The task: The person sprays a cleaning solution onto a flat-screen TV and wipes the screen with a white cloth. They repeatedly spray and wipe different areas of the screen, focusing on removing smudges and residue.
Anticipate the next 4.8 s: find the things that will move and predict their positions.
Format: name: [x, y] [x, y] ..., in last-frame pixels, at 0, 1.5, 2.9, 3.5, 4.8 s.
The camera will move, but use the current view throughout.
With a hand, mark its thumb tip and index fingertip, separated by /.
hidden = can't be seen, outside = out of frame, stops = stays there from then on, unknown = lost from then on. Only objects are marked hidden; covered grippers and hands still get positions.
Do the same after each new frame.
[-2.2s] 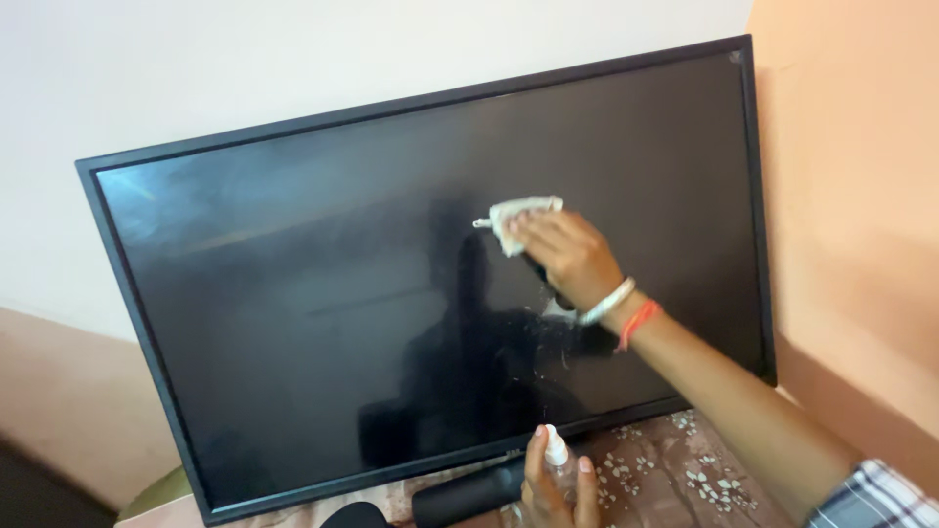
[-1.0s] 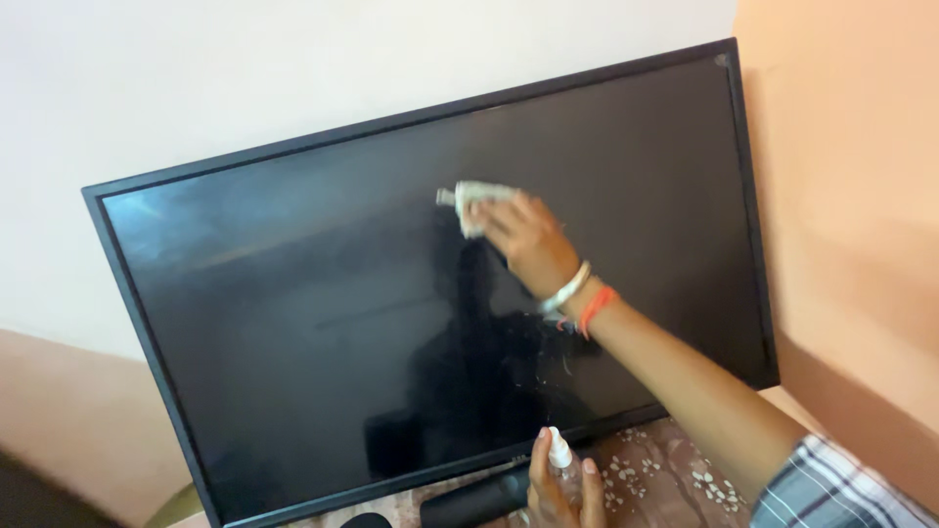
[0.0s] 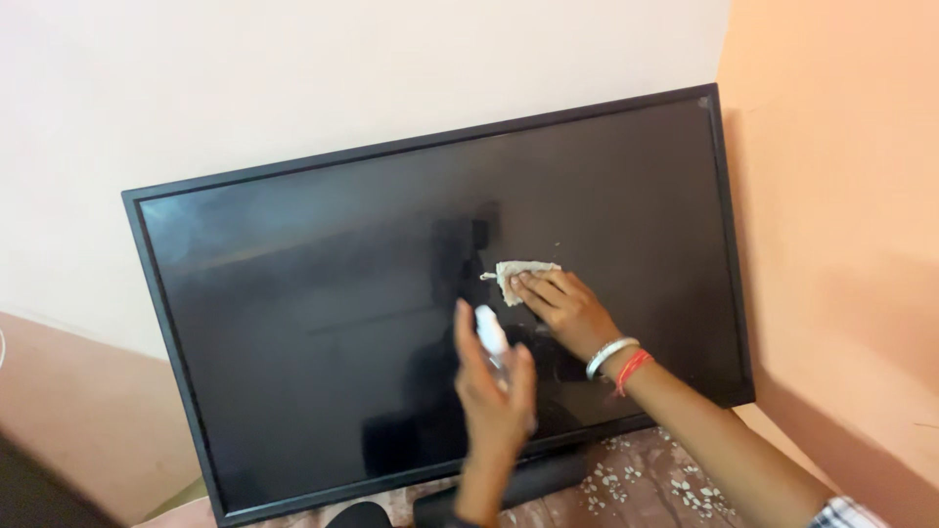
small white cloth: [522, 277] [526, 210] [487, 223] [481, 185] [490, 345]
clear spray bottle with white nozzle: [500, 359] [436, 286] [428, 296] stops
left hand: [519, 355]/[464, 314] [449, 263]/[427, 215] [443, 275]/[409, 229] stops
right hand: [538, 306]/[514, 282] [532, 234]/[514, 214] [500, 243]/[485, 228] [498, 212]/[479, 195] [506, 365]/[480, 351]

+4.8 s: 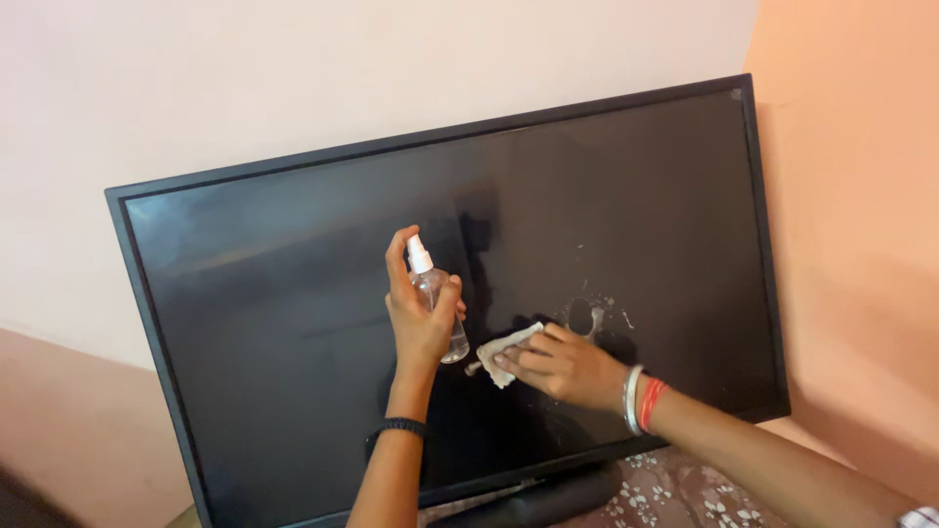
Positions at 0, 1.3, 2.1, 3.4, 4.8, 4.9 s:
small white cloth: [508, 352] [493, 151] [498, 150] [494, 150] [724, 112] [721, 160]
right hand: [525, 374]/[497, 359] [506, 173]/[487, 159] [511, 179]/[489, 154] [503, 187]/[481, 149] [736, 150]/[704, 116] [741, 201]/[707, 166]

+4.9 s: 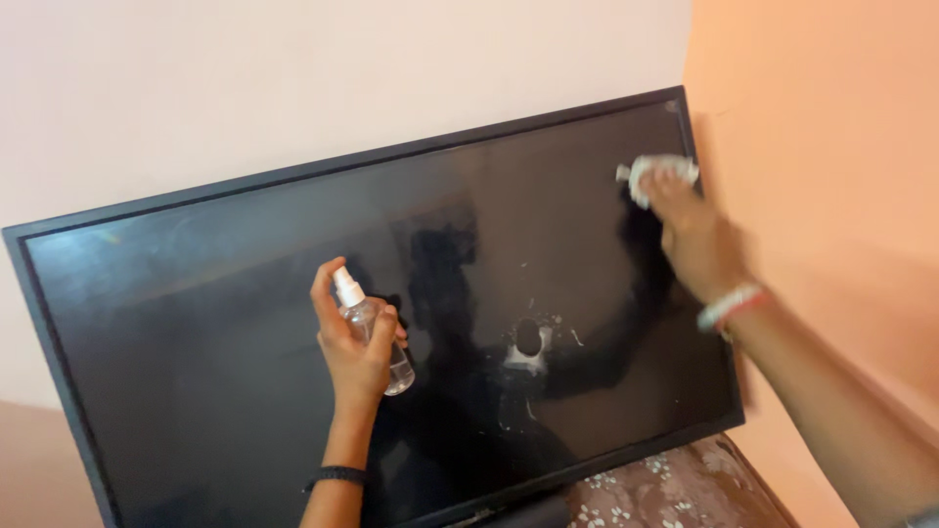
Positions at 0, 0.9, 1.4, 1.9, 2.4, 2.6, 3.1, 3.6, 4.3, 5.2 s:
small white cloth: [659, 176] [656, 274] [631, 212] [602, 139] [584, 208] [567, 155] [550, 209] [545, 299] [507, 271] [421, 173]
right hand: [681, 215]/[645, 182] [682, 308]/[642, 273] [651, 248]/[619, 218] [618, 166]/[584, 139] [608, 251]/[572, 212] [588, 189]/[548, 157] [578, 241]/[536, 211] [561, 331]/[532, 306] [523, 297]/[494, 273] [428, 206]/[407, 174]

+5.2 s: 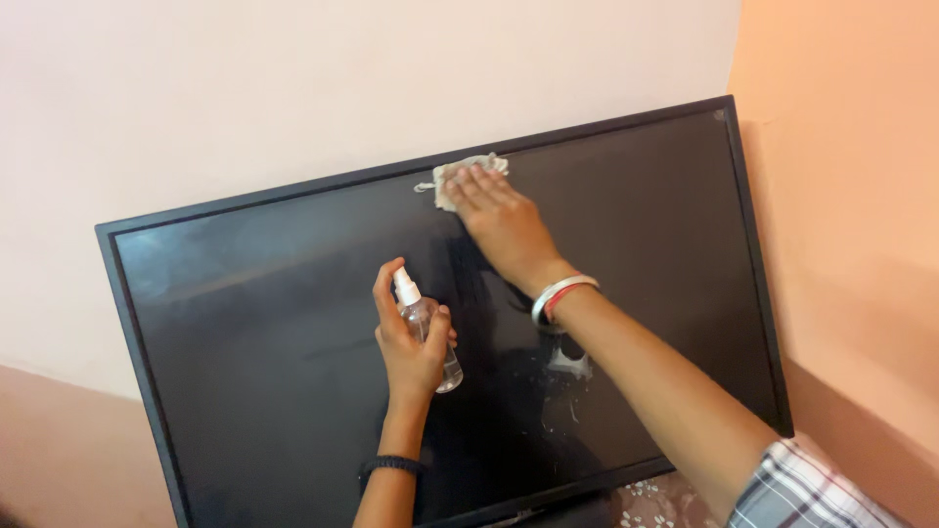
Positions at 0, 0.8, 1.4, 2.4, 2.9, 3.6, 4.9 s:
small white cloth: [467, 177] [450, 215] [460, 179] [493, 356] [510, 214] [559, 253] [622, 292]
clear spray bottle with white nozzle: [427, 329] [429, 330] [430, 327] [425, 327] [425, 330] [424, 329] [502, 393]
left hand: [439, 309]/[401, 262] [442, 307]/[404, 261] [442, 304]/[404, 258] [438, 304]/[400, 258] [436, 308]/[398, 261] [437, 307]/[399, 261] [515, 373]/[489, 323]
right hand: [472, 209]/[454, 178] [473, 250]/[444, 225] [473, 209]/[442, 188] [512, 386]/[484, 363] [523, 242]/[496, 216] [569, 287]/[546, 261] [637, 325]/[612, 295]

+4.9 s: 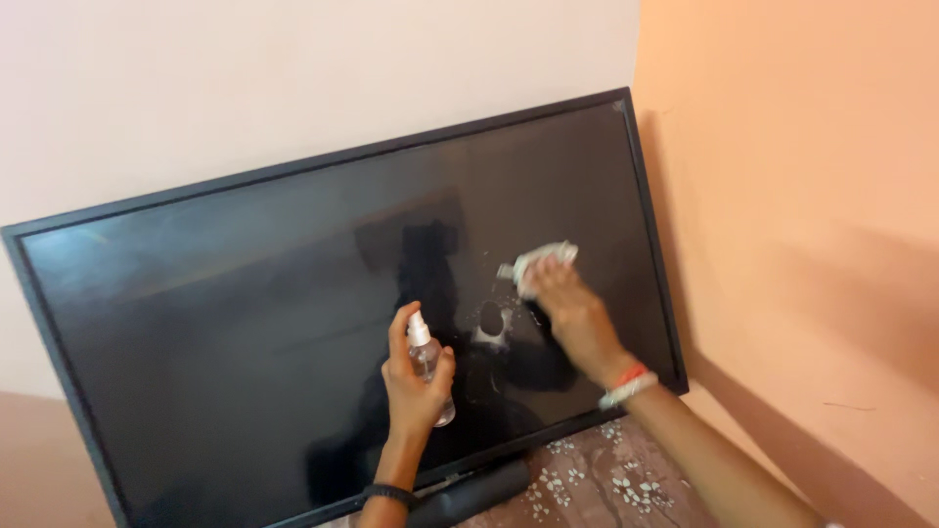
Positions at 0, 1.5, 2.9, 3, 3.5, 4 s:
small white cloth: [543, 267] [616, 323] [606, 253] [614, 220] [576, 212] [573, 124]
right hand: [558, 297]/[533, 271] [639, 352]/[608, 324] [625, 283]/[594, 254] [636, 261]/[606, 224] [601, 241]/[566, 214] [581, 158]/[553, 133]

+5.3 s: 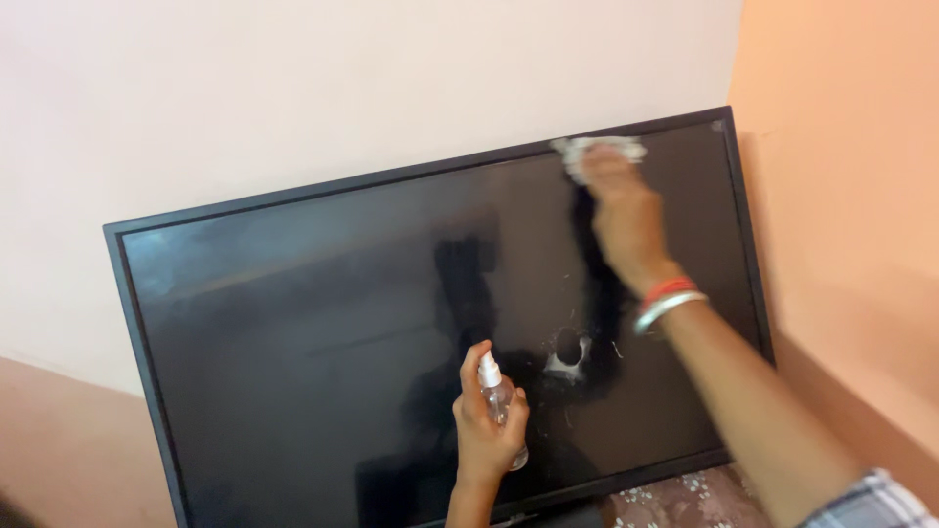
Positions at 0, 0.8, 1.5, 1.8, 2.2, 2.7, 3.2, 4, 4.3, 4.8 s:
small white cloth: [600, 155] [494, 183] [479, 191] [499, 295] [470, 205] [476, 220] [498, 302] [569, 225] [558, 218] [552, 231]
right hand: [610, 187]/[581, 163] [516, 232]/[480, 189] [501, 237]/[466, 195] [513, 323]/[485, 296] [489, 246]/[453, 210] [502, 255]/[464, 222] [521, 335]/[489, 309] [525, 274]/[554, 219] [526, 276]/[544, 209] [524, 297]/[534, 240]

